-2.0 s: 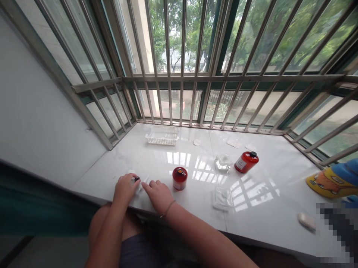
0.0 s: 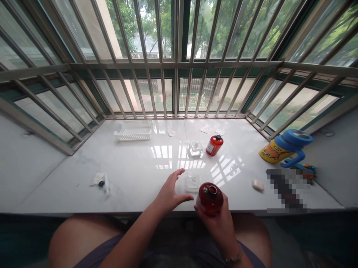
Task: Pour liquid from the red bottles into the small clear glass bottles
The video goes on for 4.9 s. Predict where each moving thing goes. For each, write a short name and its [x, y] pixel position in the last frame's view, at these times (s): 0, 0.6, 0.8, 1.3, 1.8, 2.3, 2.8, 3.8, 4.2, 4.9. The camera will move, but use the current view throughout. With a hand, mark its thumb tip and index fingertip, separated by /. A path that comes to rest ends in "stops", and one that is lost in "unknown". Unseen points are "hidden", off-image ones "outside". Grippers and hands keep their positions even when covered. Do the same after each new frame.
red bottle with white label: [210, 199] [217, 187] [216, 187] [200, 185] [198, 179] [198, 177] stops
square clear glass bottle: [192, 182] [190, 184] [181, 184] [179, 198] [176, 200] stops
left hand: [194, 200]/[185, 170] [192, 196]/[186, 176] [185, 196]/[179, 175] [181, 210]/[176, 183] [179, 211]/[174, 184] [175, 208]/[174, 184] [172, 205]/[175, 185] stops
right hand: [197, 205]/[212, 188] [207, 190]/[221, 180] [205, 190]/[224, 179] [198, 187]/[203, 172] [202, 181]/[195, 171] [203, 180]/[192, 171] [203, 179]/[190, 171] stops

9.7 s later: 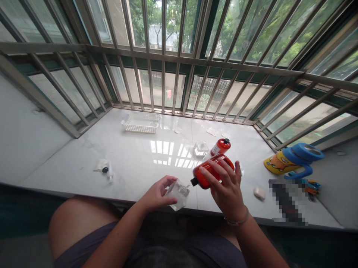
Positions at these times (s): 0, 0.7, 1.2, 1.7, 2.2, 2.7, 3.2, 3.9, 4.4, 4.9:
red bottle with white label: [212, 172] [213, 171] [213, 171] [212, 171] [211, 170] [210, 171] [207, 171] [203, 171] [200, 174] [201, 178]
right hand: [213, 176]/[201, 170] [213, 176]/[201, 169] [212, 175]/[200, 169] [212, 175]/[199, 170] [211, 175]/[198, 171] [207, 174]/[195, 172] [203, 176]/[192, 173] [198, 177]/[187, 178] [195, 180]/[184, 179] [203, 180]/[198, 171]

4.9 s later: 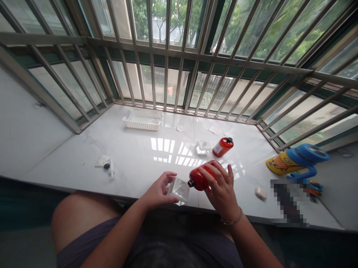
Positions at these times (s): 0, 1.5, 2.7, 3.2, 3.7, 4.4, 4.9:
red bottle with white label: [204, 176] [216, 182] [211, 182] [204, 181] stops
square clear glass bottle: [178, 191] [161, 174] stops
white pump top with tube: [112, 172] [112, 172] [139, 167] [145, 164] [147, 165] [157, 163] [162, 168]
left hand: [178, 202]/[177, 177] [157, 179]/[154, 161] [146, 167]/[143, 163] [141, 164]/[147, 162] [140, 162]/[147, 164] [148, 157]/[162, 155] [140, 162]/[144, 155]
right hand: [206, 179]/[201, 170] [207, 185]/[223, 175] [203, 186]/[217, 173] [197, 187]/[211, 173] stops

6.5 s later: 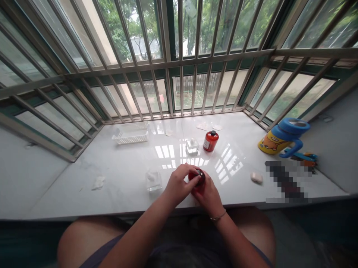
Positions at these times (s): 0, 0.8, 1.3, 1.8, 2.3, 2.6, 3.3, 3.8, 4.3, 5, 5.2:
left hand: [199, 178]/[199, 176] [213, 190]/[208, 166] [207, 181]/[198, 161] [187, 165]/[182, 158] [218, 192]/[210, 176] [214, 187]/[212, 171] [158, 184]/[143, 174] [166, 177]/[153, 166] [157, 176]/[151, 167] [162, 179]/[149, 168] [169, 179]/[154, 165]

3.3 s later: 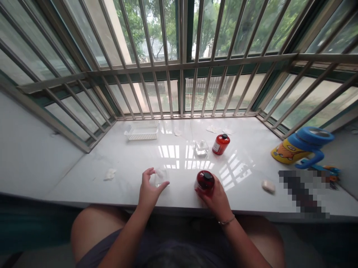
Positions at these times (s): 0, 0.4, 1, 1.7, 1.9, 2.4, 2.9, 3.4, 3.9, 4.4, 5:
square clear glass bottle: [161, 179] [161, 179] [161, 179] [161, 179] [161, 179] [161, 179] [161, 179] [161, 179] [161, 179] [167, 173] [168, 172]
white pump top with tube: [159, 174] [166, 171] [164, 171] [165, 172] stops
left hand: [166, 181]/[152, 170] [175, 175]/[163, 163] [166, 173]/[160, 164] [170, 177]/[159, 165] [178, 177]/[163, 162] [168, 171]/[160, 164] [163, 174]/[157, 169] [177, 175]/[167, 162] [153, 167]/[148, 165] [176, 177]/[161, 164] [173, 174]/[163, 164]

